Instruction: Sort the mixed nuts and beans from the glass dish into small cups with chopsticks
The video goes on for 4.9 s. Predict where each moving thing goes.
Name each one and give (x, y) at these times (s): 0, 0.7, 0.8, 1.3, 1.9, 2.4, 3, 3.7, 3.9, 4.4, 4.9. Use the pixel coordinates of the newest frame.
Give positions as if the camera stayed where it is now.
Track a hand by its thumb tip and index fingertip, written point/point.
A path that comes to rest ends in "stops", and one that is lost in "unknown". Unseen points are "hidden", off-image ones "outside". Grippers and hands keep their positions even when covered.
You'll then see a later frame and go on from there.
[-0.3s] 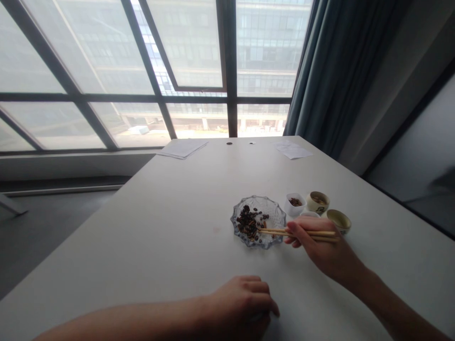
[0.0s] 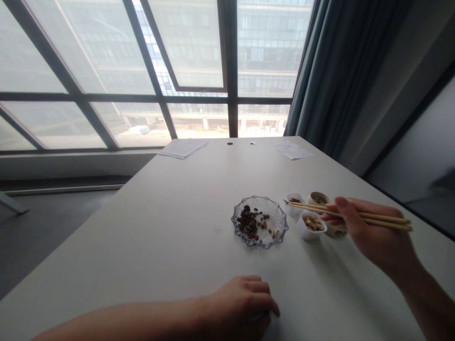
pair of wooden chopsticks: (348, 215) (306, 229) (301, 229) (342, 210) (296, 216) (305, 228) (343, 206) (305, 234) (338, 216) (309, 232) (300, 238)
right hand: (327, 200)/(322, 209) (293, 218)/(291, 231) (290, 218)/(289, 233) (325, 197)/(320, 204) (283, 199)/(289, 223) (290, 217)/(295, 236) (330, 196)/(327, 207) (296, 219)/(292, 235) (324, 201)/(317, 211) (303, 218)/(296, 229) (291, 224)/(286, 238)

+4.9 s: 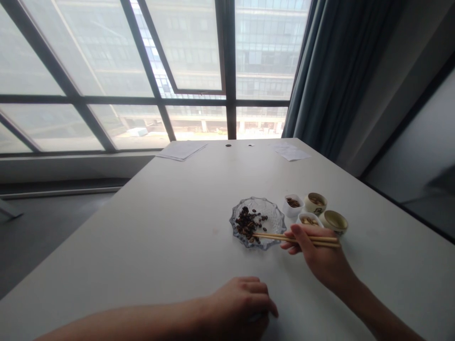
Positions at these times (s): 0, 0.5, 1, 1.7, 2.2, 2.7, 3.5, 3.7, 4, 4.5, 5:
pair of wooden chopsticks: (297, 239) (341, 209) (293, 232) (292, 234) (341, 211) (296, 230) (340, 214) (340, 215) (305, 234) (299, 232) (345, 214)
right hand: (288, 225)/(284, 238) (335, 193)/(328, 203) (288, 228)/(280, 234) (286, 228)/(280, 240) (333, 196)/(327, 204) (292, 222)/(287, 234) (332, 200)/(325, 207) (330, 202)/(322, 209) (295, 224)/(291, 236) (295, 223)/(289, 232) (332, 203)/(327, 209)

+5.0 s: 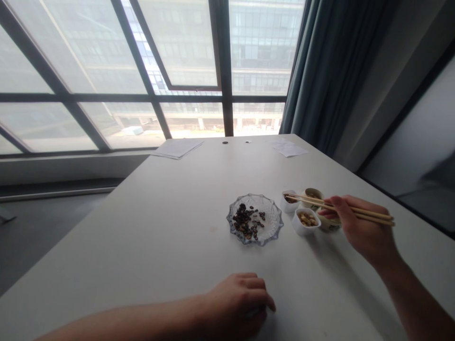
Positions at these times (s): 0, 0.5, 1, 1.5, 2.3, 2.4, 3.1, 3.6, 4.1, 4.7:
pair of wooden chopsticks: (341, 208) (303, 226) (294, 233) (338, 205) (292, 234) (296, 232) (314, 216) (297, 226) (293, 229) (292, 228)
right hand: (328, 198)/(323, 204) (294, 219)/(288, 231) (283, 221)/(281, 237) (331, 189)/(322, 200) (285, 225)/(278, 236) (290, 220)/(283, 231) (309, 205)/(297, 212) (289, 218)/(282, 230) (287, 220)/(281, 233) (283, 223)/(280, 234)

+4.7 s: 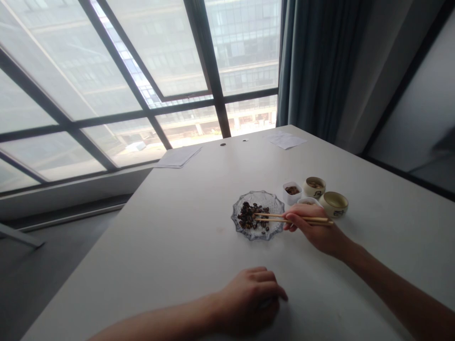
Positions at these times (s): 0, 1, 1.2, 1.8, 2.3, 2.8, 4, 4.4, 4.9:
pair of wooden chopsticks: (294, 219) (332, 195) (298, 214) (304, 211) (317, 205) (291, 218) (287, 216) (339, 190) (275, 224)
right hand: (285, 215)/(284, 226) (319, 185)/(314, 193) (292, 207)/(286, 212) (298, 198)/(294, 207) (308, 193)/(302, 202) (286, 212)/(281, 223) (282, 212)/(280, 223) (328, 176)/(325, 184) (269, 225)/(264, 228)

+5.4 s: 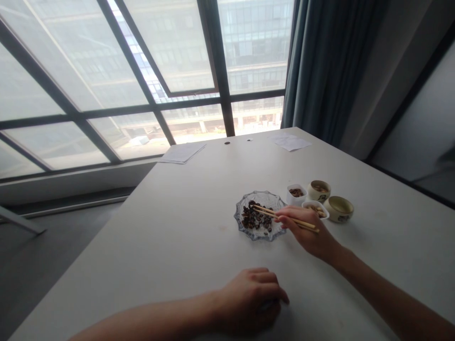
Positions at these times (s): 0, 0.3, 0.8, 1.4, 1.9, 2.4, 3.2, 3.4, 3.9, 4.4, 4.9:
pair of wooden chopsticks: (286, 218) (302, 214) (304, 213) (298, 215) (351, 196) (305, 215) (351, 195) (324, 203) (288, 216) (288, 216) (294, 215)
right hand: (281, 216)/(276, 221) (293, 205)/(289, 216) (297, 203)/(293, 215) (291, 209)/(289, 221) (340, 181)/(334, 190) (295, 207)/(291, 216) (341, 179)/(333, 187) (317, 191)/(308, 198) (280, 210)/(279, 219) (280, 210)/(279, 220) (285, 209)/(285, 223)

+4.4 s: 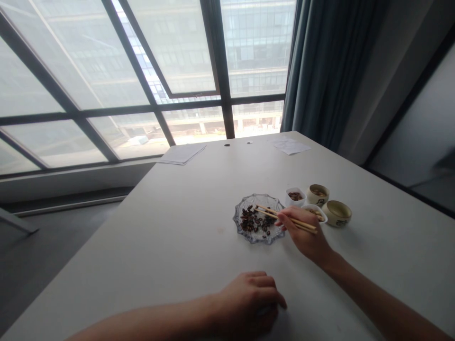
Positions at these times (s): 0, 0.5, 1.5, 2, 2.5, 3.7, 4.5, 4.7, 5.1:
pair of wooden chopsticks: (287, 219) (292, 219) (334, 203) (286, 217) (294, 216) (300, 216) (352, 196) (344, 197) (281, 221)
right hand: (278, 213)/(278, 223) (284, 212)/(283, 226) (320, 190)/(315, 199) (279, 214)/(276, 219) (287, 210)/(285, 219) (291, 209)/(292, 221) (345, 179)/(340, 190) (330, 185)/(324, 192) (271, 214)/(271, 228)

